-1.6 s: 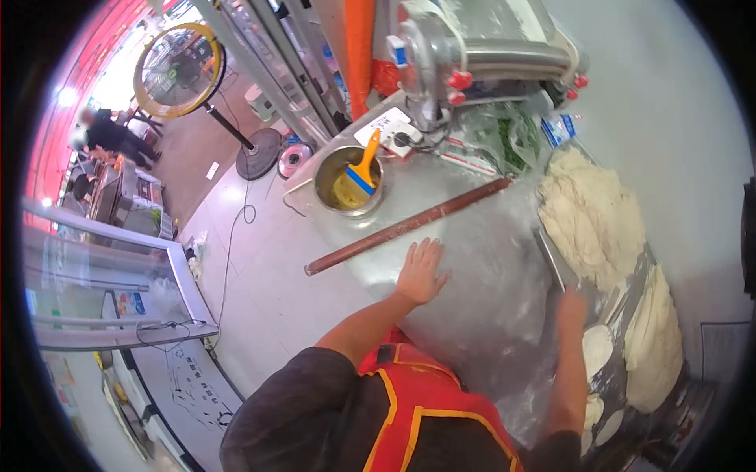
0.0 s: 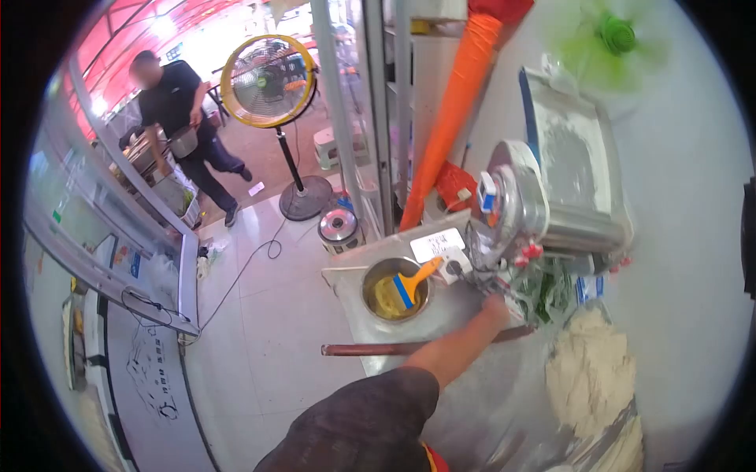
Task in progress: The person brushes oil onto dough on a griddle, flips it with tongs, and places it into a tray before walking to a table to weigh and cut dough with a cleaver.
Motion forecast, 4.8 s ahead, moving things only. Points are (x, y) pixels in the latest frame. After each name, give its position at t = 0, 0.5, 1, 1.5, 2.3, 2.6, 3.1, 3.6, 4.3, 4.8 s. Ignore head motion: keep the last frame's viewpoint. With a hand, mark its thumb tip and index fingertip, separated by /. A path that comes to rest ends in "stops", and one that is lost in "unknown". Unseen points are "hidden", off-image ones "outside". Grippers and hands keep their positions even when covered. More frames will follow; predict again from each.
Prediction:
metal cleaver with wooden handle: hidden (501, 457) (503, 453) (495, 456) outside outside outside stops
white digital kitchen scale: (510, 301) (514, 297) (519, 302) (494, 325) (466, 405) (486, 414) (519, 425) (522, 421) (601, 366) (645, 332)
left hand: (505, 307)/(502, 300) (504, 289)/(507, 289) (513, 307)/(508, 298) (484, 331)/(482, 323) (430, 420)/(436, 409) (453, 428)/(457, 417) (481, 442)/(489, 431) (492, 438)/(502, 425) (586, 391)/(608, 384) (628, 357)/(638, 341)
right hand: outside/(485, 471) outside outside outside outside outside outside outside outside outside

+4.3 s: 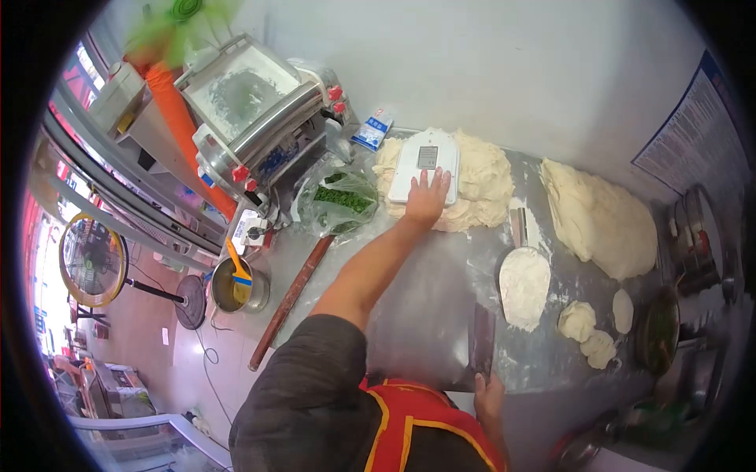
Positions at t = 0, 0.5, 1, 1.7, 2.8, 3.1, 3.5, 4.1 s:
metal cleaver with wooden handle: (482, 342) (472, 339) (477, 348) (473, 347) (445, 330) (449, 333) (450, 333) (447, 328)
white digital kitchen scale: (425, 166) (391, 108) (413, 188) (414, 195) (343, 309) stops
plastic bag of chopped greens: (337, 198) (337, 198) (337, 198) (337, 198) (337, 198) (346, 197) (328, 183) (329, 190)
left hand: (432, 193)/(441, 170) (380, 139)/(378, 121) (415, 223)/(425, 199) (415, 230)/(430, 208) (316, 296)/(294, 277) (328, 202)/(322, 175) (302, 133)/(306, 134) (308, 173)/(300, 158)
right hand: (480, 376)/(485, 371) (474, 371)/(479, 364) (475, 381)/(479, 377) (473, 378)/(477, 375) (451, 362)/(456, 359) (450, 369)/(451, 366) (444, 369)/(446, 366) (443, 362)/(446, 357)

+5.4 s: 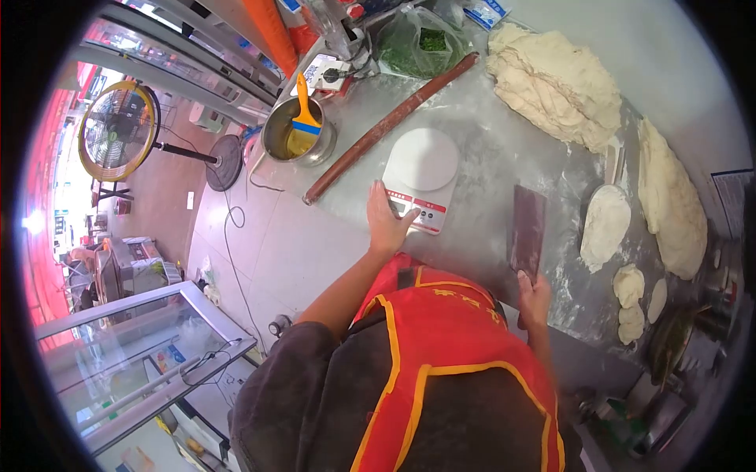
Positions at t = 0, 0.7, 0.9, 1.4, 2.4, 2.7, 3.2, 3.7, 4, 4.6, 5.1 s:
metal cleaver with wooden handle: (528, 234) (543, 252) (549, 257) (549, 257) (602, 256) (669, 204) (633, 145) (571, 227) (556, 240) (557, 248) (550, 252)
left hand: (415, 211)/(378, 182) (401, 204)/(374, 182) (419, 213)/(396, 187) (504, 219)/(506, 189) (508, 203)/(510, 178) (529, 181)/(530, 156) (538, 181)/(536, 156) (532, 177)/(533, 156) stops
right hand: (523, 273)/(524, 267) (545, 280)/(543, 289) (584, 276)/(581, 277) (618, 238)/(612, 237) (604, 287)/(602, 283) (661, 240)/(661, 236) (634, 192)/(636, 185) (571, 266)/(572, 258) (551, 286)/(554, 278) (553, 286)/(556, 284) (576, 276)/(577, 274)

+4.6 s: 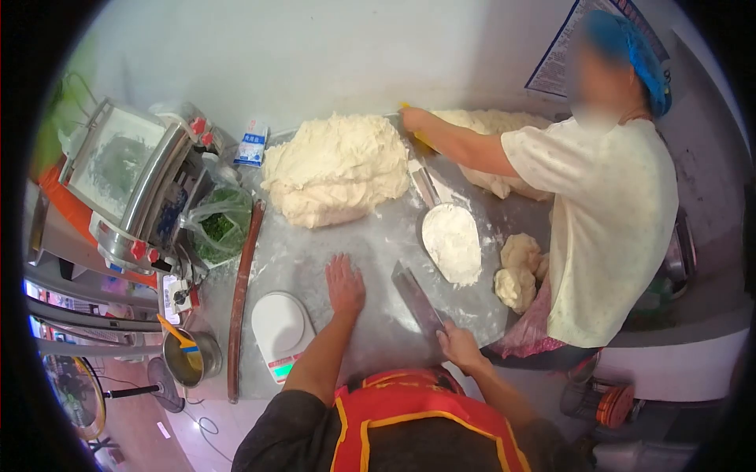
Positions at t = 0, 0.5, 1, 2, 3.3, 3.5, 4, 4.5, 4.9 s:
metal scoop of flour: (450, 238) (450, 238) (449, 238) (446, 241) (429, 170) (409, 180) (424, 249) (436, 259) (434, 259)
right hand: (440, 334)/(443, 329) (455, 308)/(456, 303) (473, 277)/(477, 265) (476, 258)/(471, 260) (453, 194)/(448, 191) (439, 200)/(434, 196) (456, 266)/(449, 261) (466, 281)/(459, 279) (463, 279)/(456, 276)

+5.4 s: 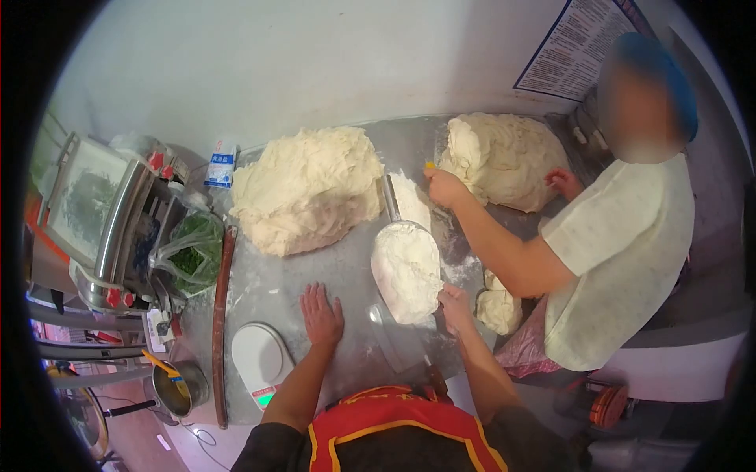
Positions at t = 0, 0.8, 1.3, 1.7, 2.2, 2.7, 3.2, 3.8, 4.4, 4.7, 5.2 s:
white digital kitchen scale: (262, 362) (262, 362) (262, 362) (262, 362) (262, 362) (262, 362) (262, 362) (262, 362) (262, 362) (262, 362) (278, 353)
metal scoop of flour: (406, 267) (408, 268) (411, 270) (407, 274) (411, 258) (412, 188) (418, 151) stops
left hand: (336, 302)/(322, 287) (336, 301)/(321, 286) (336, 301)/(321, 285) (336, 301)/(321, 286) (336, 301)/(321, 285) (336, 300)/(321, 285) (336, 298)/(321, 283) (338, 300)/(324, 283) (337, 304)/(319, 288) (307, 373)/(285, 355) (261, 397)/(250, 388)
right hand: (436, 294)/(430, 294) (438, 296)/(431, 291) (439, 300)/(432, 293) (436, 304)/(428, 297) (439, 289)/(432, 286) (439, 219)/(435, 217) (443, 170)/(441, 168) (441, 174)/(441, 171) (421, 373)/(430, 352) (431, 365)/(430, 347) (334, 378)/(324, 359)

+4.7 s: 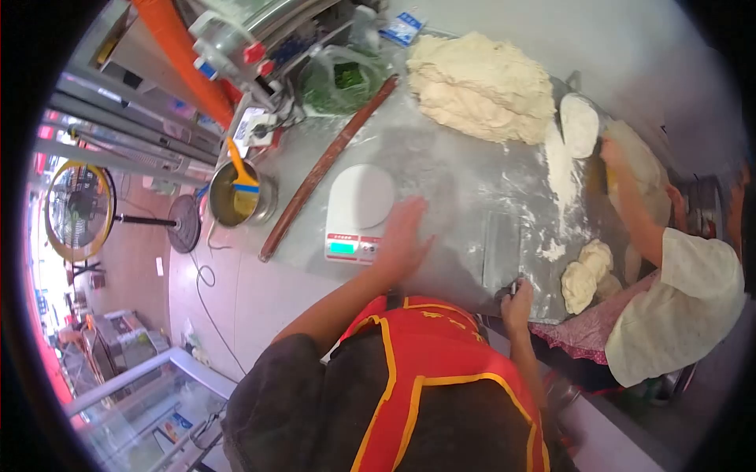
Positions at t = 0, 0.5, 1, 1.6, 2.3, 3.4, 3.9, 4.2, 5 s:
metal cleaver with wooden handle: (503, 254) (503, 254) (503, 253) (539, 263) (547, 266) (544, 108) (484, 85) (434, 82) (504, 107)
left hand: (426, 233)/(418, 203) (337, 242)/(330, 228) (387, 219)/(370, 191) (454, 74)/(435, 62) (518, 101)/(520, 77) (465, 101)/(443, 71) (453, 105)/(440, 84) (449, 121)/(442, 105) (470, 127)/(472, 101)
right hand: (511, 296)/(520, 279) (441, 255)/(443, 231) (510, 298)/(517, 286) (546, 311)/(547, 297) (551, 309)/(555, 302) (565, 143)/(567, 144) (519, 98)/(523, 93) (470, 84)/(470, 81) (543, 121)/(548, 117)

